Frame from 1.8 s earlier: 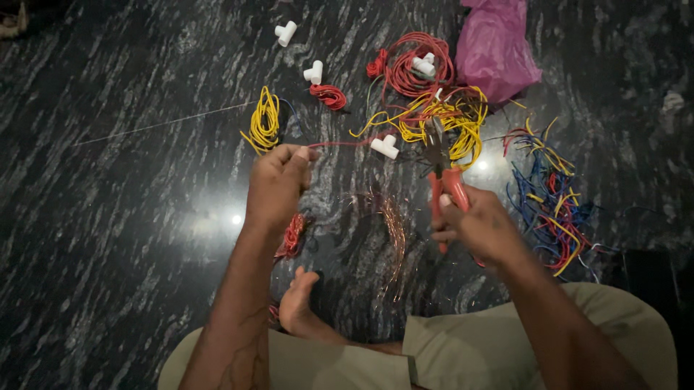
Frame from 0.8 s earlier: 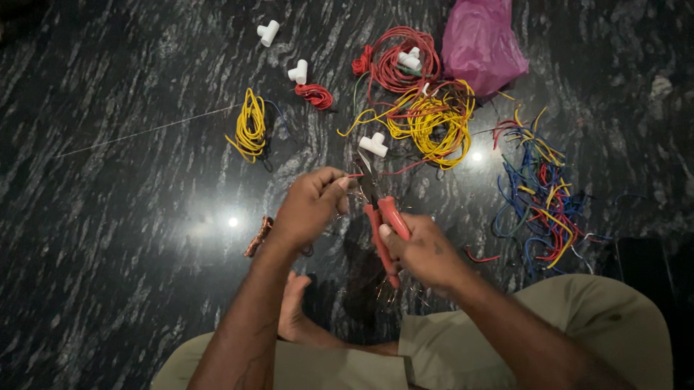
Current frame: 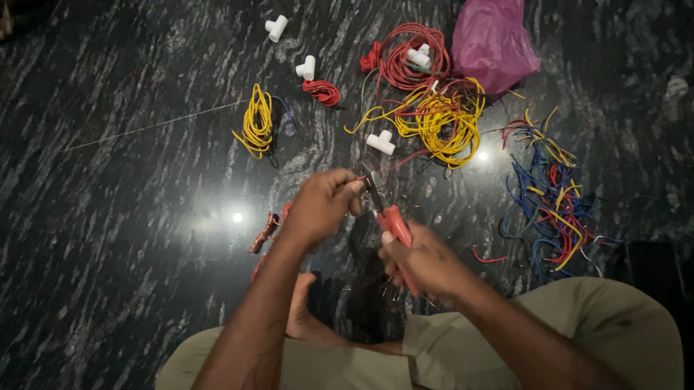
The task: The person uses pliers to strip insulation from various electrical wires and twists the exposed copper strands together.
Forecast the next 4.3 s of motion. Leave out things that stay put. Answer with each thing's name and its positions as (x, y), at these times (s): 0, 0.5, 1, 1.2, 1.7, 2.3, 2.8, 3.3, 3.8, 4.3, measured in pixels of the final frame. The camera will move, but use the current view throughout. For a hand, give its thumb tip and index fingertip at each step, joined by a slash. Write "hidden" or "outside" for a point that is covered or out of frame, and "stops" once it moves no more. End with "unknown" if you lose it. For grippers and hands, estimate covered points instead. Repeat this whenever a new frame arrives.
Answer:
red-handled pliers: (388, 217) (389, 217) (387, 216) (386, 222) (389, 219) (487, 166) (542, 167) (483, 234) (474, 228) (463, 248)
tangled red wire bundle: (282, 219) (282, 227) (278, 233) (278, 232) (281, 231) (298, 248) (291, 251) stops
short red wire piece: (407, 159) (414, 174) (418, 178) (419, 179) (415, 176) (452, 174) (488, 172) (479, 188) (479, 188) (467, 177)
left hand: (361, 183)/(359, 197) (362, 190)/(362, 194) (362, 187)/(364, 194) (358, 191)/(361, 198) (360, 188)/(366, 196) (330, 190)/(332, 178) (321, 183)/(320, 178) (321, 186)/(318, 179) (327, 189)/(323, 179) (336, 205)/(334, 196)
right hand: (387, 239)/(382, 229) (385, 238)/(383, 247) (376, 236)/(380, 241) (383, 238)/(376, 242) (384, 239)/(378, 244) (473, 181)/(463, 177) (539, 190)/(518, 186) (507, 251)/(481, 248) (491, 241)/(477, 235) (469, 180)/(486, 176)

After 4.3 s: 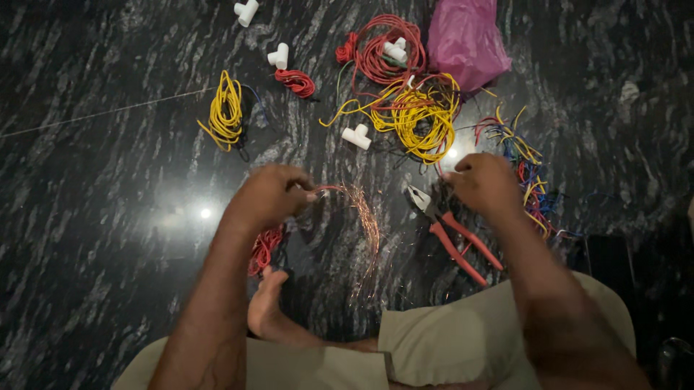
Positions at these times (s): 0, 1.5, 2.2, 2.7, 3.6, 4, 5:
tangled red wire bundle: (266, 248) (259, 239) (264, 235) (210, 285) (250, 247) stops
short red wire piece: (441, 172) (322, 184) (332, 139) (366, 150) stops
short blue wire piece: (257, 97) (257, 97) (257, 97) (261, 97) (405, 188) (393, 205) hidden
left hand: (313, 200)/(311, 191) (257, 173)/(264, 168) (249, 165)/(253, 167) (259, 168)/(264, 168) (376, 185)/(398, 191) (383, 208)/(390, 211) (281, 170)/(269, 142)
right hand: (442, 176)/(458, 172) (373, 186)/(371, 187) (364, 153)/(372, 143) (271, 121)/(271, 112) (433, 181)/(427, 174) (409, 200)/(400, 188) (541, 156)/(549, 140)

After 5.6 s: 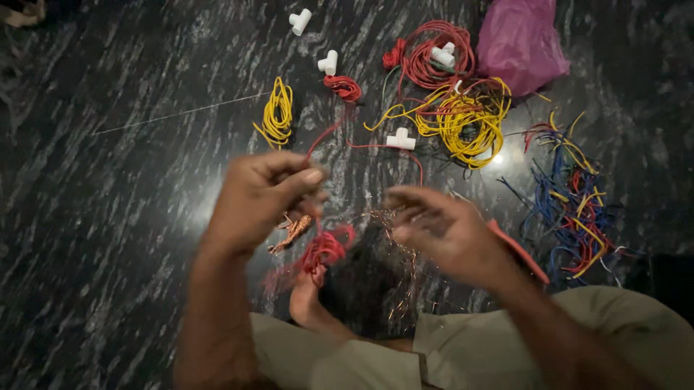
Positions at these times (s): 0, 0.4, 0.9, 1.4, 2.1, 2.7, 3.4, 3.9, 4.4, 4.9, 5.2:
red-handled pliers: (497, 231) (497, 231) (497, 231) (497, 231) (497, 231) (497, 231) (497, 231) (485, 226) (486, 209) (415, 197) (424, 183)
tangled red wire bundle: (321, 251) (361, 247) (414, 203) (294, 132) (6, 183) (120, 134) (222, 184) (204, 211) (203, 214) (218, 208) (223, 208)
left hand: (317, 178)/(321, 178) (381, 164)/(386, 153) (423, 215)/(424, 189) (283, 118)/(314, 137) (24, 186)/(59, 174) (94, 127)/(81, 113) (370, 186)/(371, 197) (318, 148)/(325, 151) (324, 131)/(329, 135) (343, 140)/(348, 145) (353, 152)/(356, 156)
right hand: (402, 234)/(397, 197) (385, 241)/(362, 215) (452, 199)/(419, 175) (469, 197)/(449, 196) (681, 132)/(669, 138) (553, 129)/(528, 124) (618, 147)/(624, 143) (481, 233)/(506, 211) (491, 213)/(515, 243) (417, 223)/(401, 226) (423, 212)/(408, 196)

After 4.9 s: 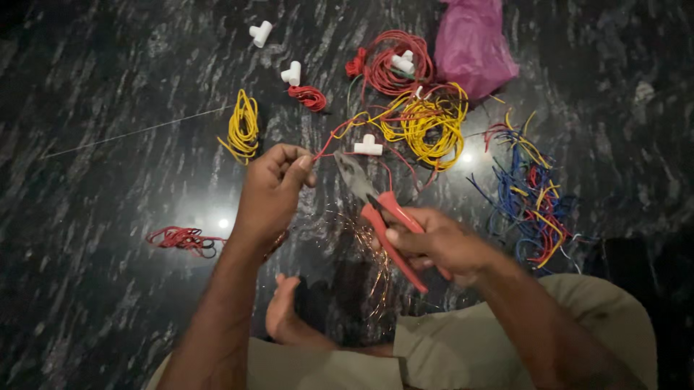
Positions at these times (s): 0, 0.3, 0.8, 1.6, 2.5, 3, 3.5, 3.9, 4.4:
red-handled pliers: (380, 209) (383, 197) (384, 192) (377, 201) (398, 187) (394, 199) (439, 170) (496, 134) (497, 149)
left hand: (306, 159)/(312, 164) (318, 170)/(322, 173) (327, 189)/(330, 188) (345, 187)/(346, 178) (344, 175)/(347, 166) (346, 196)/(353, 182) (324, 144)/(302, 161) (274, 123)/(285, 119) (281, 129)/(284, 123)
right hand: (386, 234)/(373, 238) (390, 223)/(376, 208) (388, 219)/(387, 224) (391, 228)/(383, 206) (405, 206)/(401, 192) (403, 221)/(393, 217) (431, 184)/(422, 191) (504, 160)/(476, 133) (523, 175)/(464, 158)

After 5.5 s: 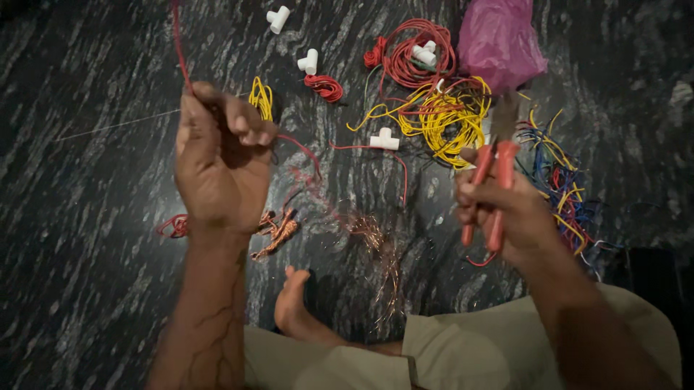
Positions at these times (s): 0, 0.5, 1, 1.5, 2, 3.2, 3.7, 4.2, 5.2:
red-handled pliers: (497, 154) (372, 220) (391, 222) (402, 219) (409, 208) (399, 196) (399, 204) (398, 206) (415, 204)
tangled red wire bundle: (176, 226) (215, 222) (186, 222) (178, 231) (164, 246) (170, 266) stops
small yellow wire coil: (260, 103) (260, 103) (260, 103) (260, 103) (255, 119) (253, 125) stops
length of red wire: hidden hidden hidden (285, 159) (232, 183) (373, 159) (370, 167) (365, 167) (372, 177)
left hand: (188, 102)/(219, 105) (97, 100)/(128, 92) (352, 185)/(353, 160) (283, 145)/(277, 140) (221, 129)/(219, 136) (363, 159)/(366, 157) (364, 175)/(371, 187) (361, 173)/(367, 184) (400, 197)/(360, 200)
right hand: (471, 187)/(465, 155) (373, 232)/(380, 219) (384, 246)/(401, 219) (392, 243)/(411, 220) (394, 227)/(418, 222) (394, 222)/(384, 211) (398, 226)/(390, 210) (397, 226)/(393, 216) (425, 229)/(430, 229)

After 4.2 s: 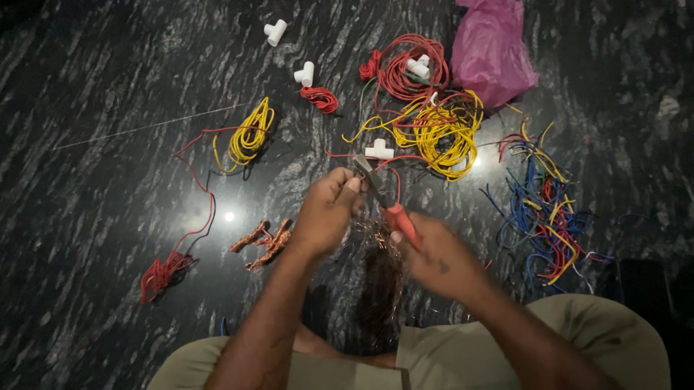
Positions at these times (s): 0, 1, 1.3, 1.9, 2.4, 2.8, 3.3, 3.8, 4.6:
red-handled pliers: (396, 214) (413, 212) (403, 224) (404, 218) (401, 221) (412, 215) (412, 221) (407, 229) (408, 221)
length of red wire: (363, 175) (371, 185) (370, 189) (368, 186) (372, 186) (374, 183) (375, 190) (388, 194) (381, 187)
left hand: (359, 181)/(365, 192) (398, 206)/(358, 208) (370, 196)/(358, 210) (389, 204)/(361, 206) (372, 187)/(371, 199) (380, 186)/(375, 197) (396, 212)/(368, 214) (396, 210)/(369, 216) (377, 187)/(386, 197)
right hand: (395, 235)/(390, 225) (423, 238)/(428, 238) (399, 246)/(395, 244) (395, 241)/(392, 240) (399, 239)/(400, 255) (422, 238)/(427, 235) (405, 243)/(405, 239) (401, 245)/(395, 250) (403, 247)/(400, 260)

